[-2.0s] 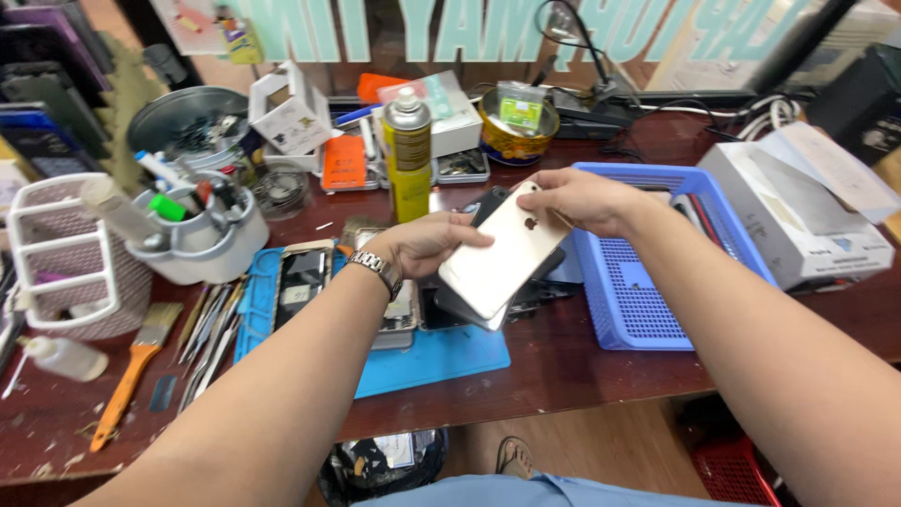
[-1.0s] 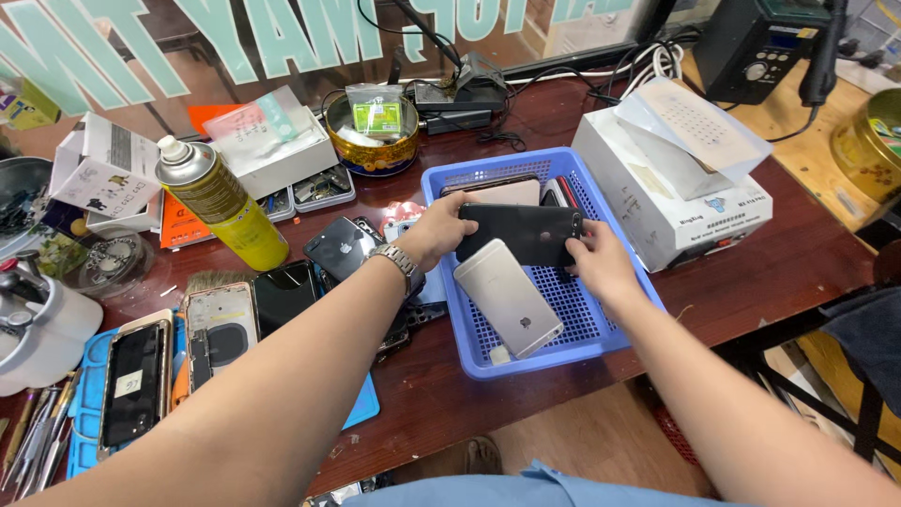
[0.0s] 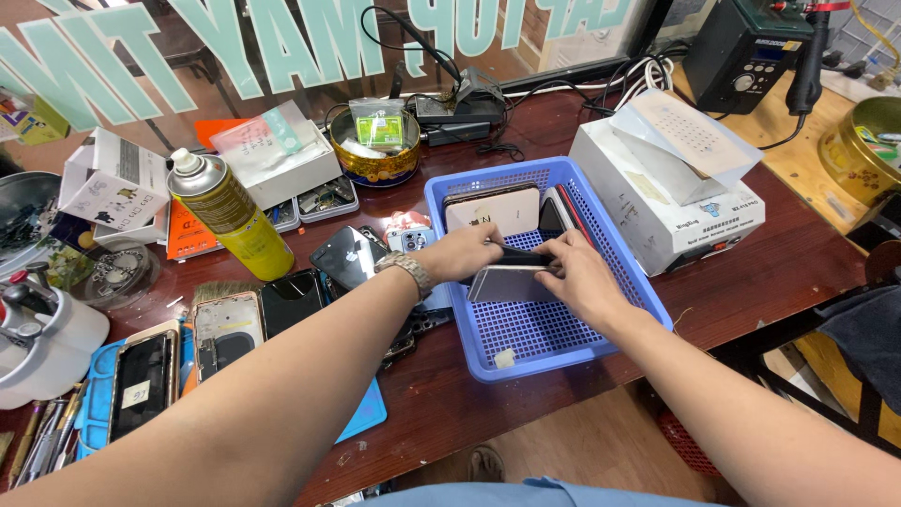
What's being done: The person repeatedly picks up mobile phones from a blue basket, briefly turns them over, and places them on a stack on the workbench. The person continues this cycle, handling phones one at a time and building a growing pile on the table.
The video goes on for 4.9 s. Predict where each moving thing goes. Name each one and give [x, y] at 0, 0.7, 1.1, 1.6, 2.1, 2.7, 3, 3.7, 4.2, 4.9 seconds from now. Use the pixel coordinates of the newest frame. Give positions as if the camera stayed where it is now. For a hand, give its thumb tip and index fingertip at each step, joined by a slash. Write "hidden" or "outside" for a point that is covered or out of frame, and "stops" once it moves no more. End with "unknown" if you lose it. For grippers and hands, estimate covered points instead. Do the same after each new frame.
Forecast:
silver phone housing: [512, 283] [519, 263] [503, 266] [497, 228] [509, 224] [510, 227] [505, 220] [503, 215] [514, 207] [514, 207]
matte black phone housing: [518, 258] [524, 246] [509, 246] [501, 209] hidden hidden hidden hidden hidden hidden
large gold phone housing: [227, 331] [227, 331] [227, 331] [227, 331] [227, 331] [227, 331] [227, 331] [227, 331] [227, 331] [235, 357]
left hand: [494, 256]/[496, 250] [488, 254]/[496, 247] [469, 244]/[480, 239] [468, 220]/[473, 222] [475, 221]/[478, 192] [476, 222]/[480, 188] [475, 207]/[485, 178] [476, 207]/[480, 180] [404, 234]/[402, 215] [209, 348]/[217, 364]
right hand: [539, 277]/[536, 254] [549, 261]/[549, 246] [528, 264]/[530, 254] [526, 219]/[520, 205] [557, 201]/[551, 193] [549, 207]/[541, 176] [536, 210]/[525, 185] [529, 195]/[526, 171] [415, 220]/[415, 205] [233, 360]/[235, 350]

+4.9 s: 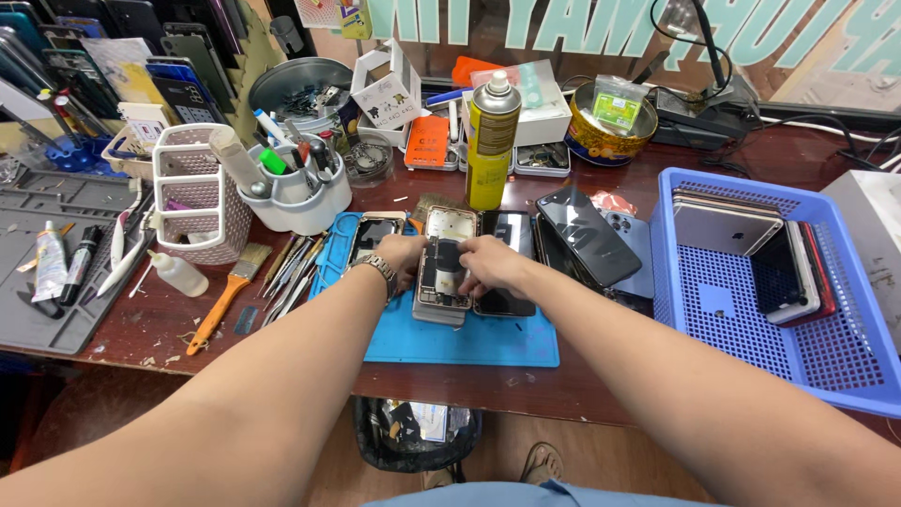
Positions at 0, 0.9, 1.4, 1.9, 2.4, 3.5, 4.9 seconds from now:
large gold phone housing: [446, 259] [454, 254] [465, 242] [487, 203] [613, 230] [747, 234] [725, 232]
black phone screen: [510, 246] [510, 246] [510, 246] [510, 246] [510, 246] [510, 246] [538, 257]
left hand: [428, 243]/[426, 258] [450, 242]/[449, 250] [441, 233]/[444, 243] [450, 159]/[465, 173] [634, 200]/[637, 198] [692, 208]/[693, 208] [550, 269]/[492, 219]
right hand: [464, 259]/[457, 252] [453, 264]/[461, 254] [449, 256]/[473, 249] [511, 219]/[504, 216] [672, 185]/[671, 146] [795, 241]/[797, 236] [551, 261]/[541, 254]

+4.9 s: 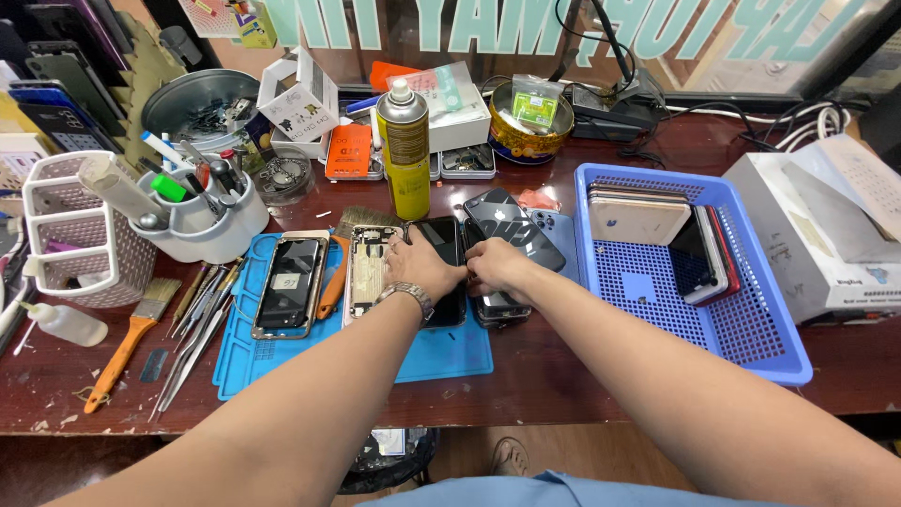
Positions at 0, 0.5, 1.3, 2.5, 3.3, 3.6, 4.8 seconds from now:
black phone screen: [442, 268] [433, 273] [431, 298] stops
small gold phone housing: [372, 268] [372, 268] [386, 254] [441, 262] [451, 254] stops
pink phone housing: [356, 315] [356, 315] [356, 315] [364, 277] [325, 249] [350, 238] [615, 211]
gray phone housing: [364, 337] [364, 337] [364, 337] [364, 337] [319, 315] [323, 256] [606, 219]
left hand: [469, 274]/[407, 227] [443, 265]/[407, 227] [378, 240]/[380, 246] [372, 279]/[348, 271] [312, 228]/[342, 242] [308, 220]/[336, 226] [573, 219]/[568, 207]
right hand: [471, 264]/[464, 258] [462, 265]/[459, 259] [365, 294]/[388, 282] [449, 279]/[470, 245] [375, 214]/[379, 197] [401, 201]/[399, 187] [654, 168]/[638, 164]

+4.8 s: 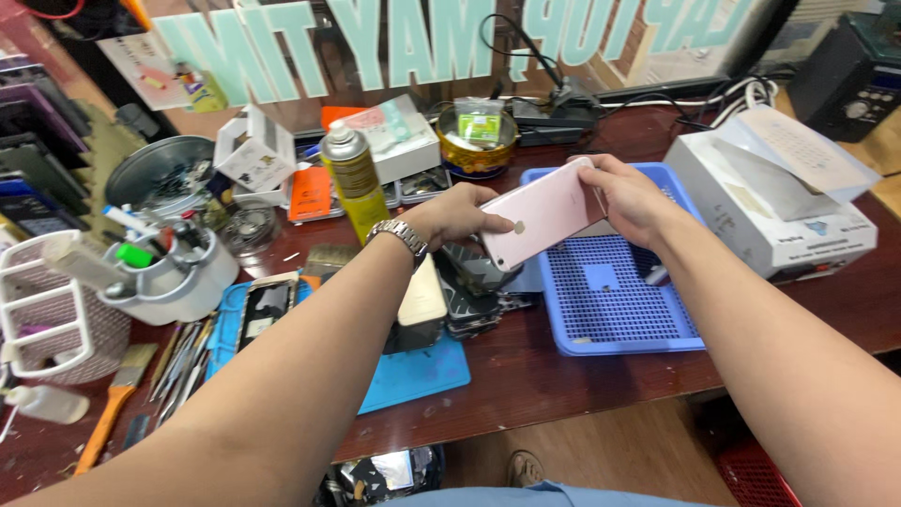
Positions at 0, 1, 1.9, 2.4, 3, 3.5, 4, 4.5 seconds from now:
pink phone housing: [542, 214] [619, 217] [613, 190] hidden hidden hidden hidden hidden
gray phone housing: [545, 223] [599, 227] [584, 221] [579, 223] [592, 220] stops
thin metal phone frame: [268, 310] [268, 310] [268, 310] [268, 310] [268, 310] [267, 310] [279, 306] [285, 268]
left hand: [512, 227]/[510, 217] [561, 215]/[565, 202] [556, 209]/[555, 195] [550, 200]/[543, 183] [346, 262]/[332, 255] [292, 328]/[235, 321] [275, 304]/[240, 321] [251, 281]/[260, 267]
right hand: [579, 169]/[567, 167] [649, 211]/[646, 201] [619, 211]/[617, 192] [572, 198]/[579, 182] [397, 257]/[394, 250] [315, 310]/[313, 309] [282, 328]/[278, 324] [316, 281]/[308, 266]

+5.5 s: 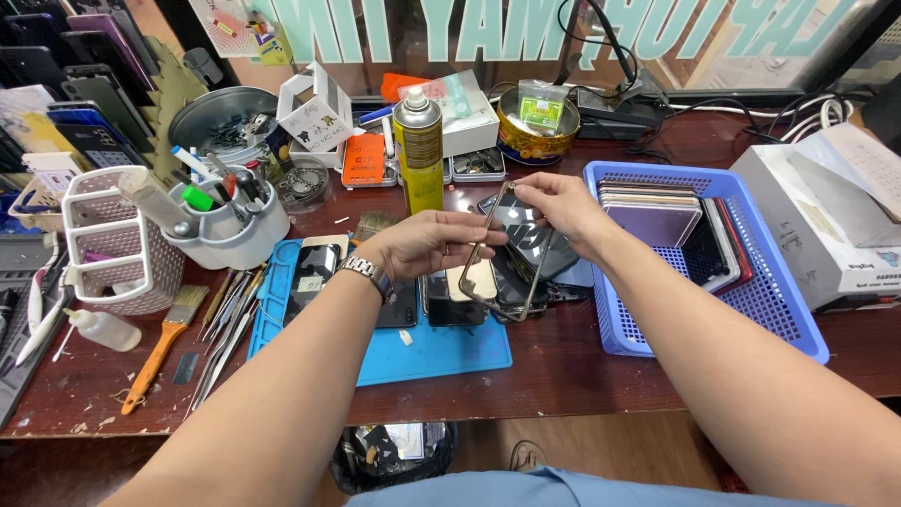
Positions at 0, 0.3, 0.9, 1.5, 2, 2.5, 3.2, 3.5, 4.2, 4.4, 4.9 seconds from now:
thin metal phone frame: [507, 249] [509, 225] [411, 260] [381, 281] [386, 300] [386, 300] [386, 300] [386, 300] hidden hidden hidden
black screen with white sticker: [311, 282] [311, 282] [316, 269] [314, 281] [294, 271] [363, 262] stops
rose gold dual-camera phone back: [331, 245] [331, 245] [331, 245] [331, 245] [331, 245] [295, 275] [315, 234] [494, 215] [687, 211] stops
left hand: [479, 228]/[496, 223] [515, 216]/[523, 208] [357, 261]/[354, 261] [331, 283]/[294, 278] [276, 237]/[298, 252] [334, 287]/[278, 276] [340, 239]/[333, 223] [480, 205]/[480, 195] [631, 201]/[630, 194] [619, 202]/[617, 199] [624, 195]/[619, 164]
right hand: [518, 191]/[511, 192] [564, 210]/[560, 199] [424, 247]/[414, 228] [388, 271]/[407, 258] [303, 242]/[304, 247] [374, 279]/[390, 256] [381, 199]/[383, 177] [550, 185]/[548, 182] [719, 212]/[719, 207] [711, 215]/[710, 210] [703, 217]/[711, 200]

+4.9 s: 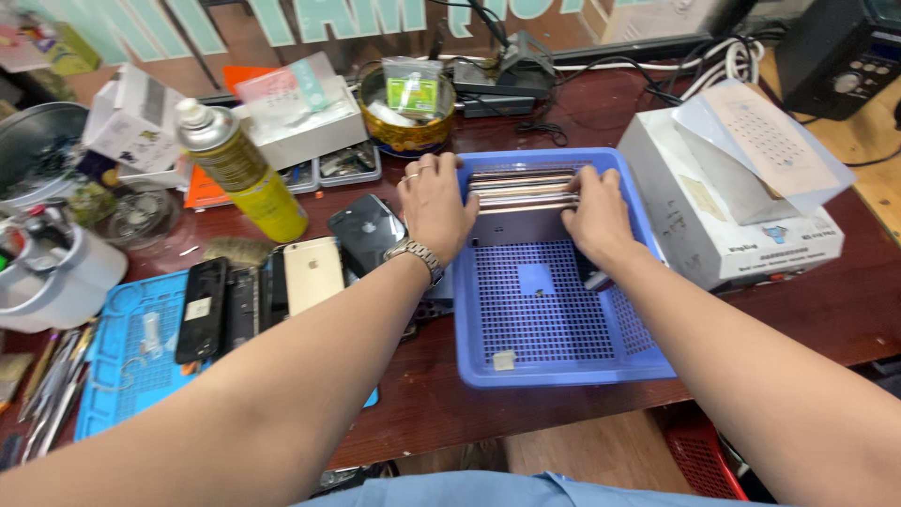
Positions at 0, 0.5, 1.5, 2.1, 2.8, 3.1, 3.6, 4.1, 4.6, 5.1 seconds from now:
black phone screen: [313, 338] [313, 338] [313, 338] [313, 338] [313, 338] [313, 338] [313, 338] [313, 338] [313, 338] [304, 307]
small gold phone housing: [314, 275] [314, 275] [314, 275] [314, 275] [314, 275] [314, 275] [314, 275] [326, 287] [229, 287] [168, 334]
rose gold dual-camera phone back: [520, 225] [502, 233] [502, 233] [502, 233] hidden hidden hidden hidden hidden hidden
glossy black phone back: [369, 232] [385, 249] [397, 243] [545, 208] [520, 231] [521, 228] [541, 224] stops
left hand: [471, 202]/[457, 169] [352, 240]/[356, 246] [350, 219]/[360, 200] [473, 200]/[469, 150] [488, 209]/[492, 205] [485, 203]/[492, 196] [384, 220]/[374, 208] [291, 292]/[286, 307] [202, 285]/[209, 281] [143, 340]/[111, 320]
right hand: [570, 212]/[577, 191] [381, 253]/[401, 223] [383, 259]/[394, 230] [560, 228]/[552, 209] [546, 228]/[541, 209] [551, 224]/[551, 199] [447, 194]/[451, 181] [317, 326]/[355, 281] [236, 306]/[250, 293] [297, 303]/[319, 281]

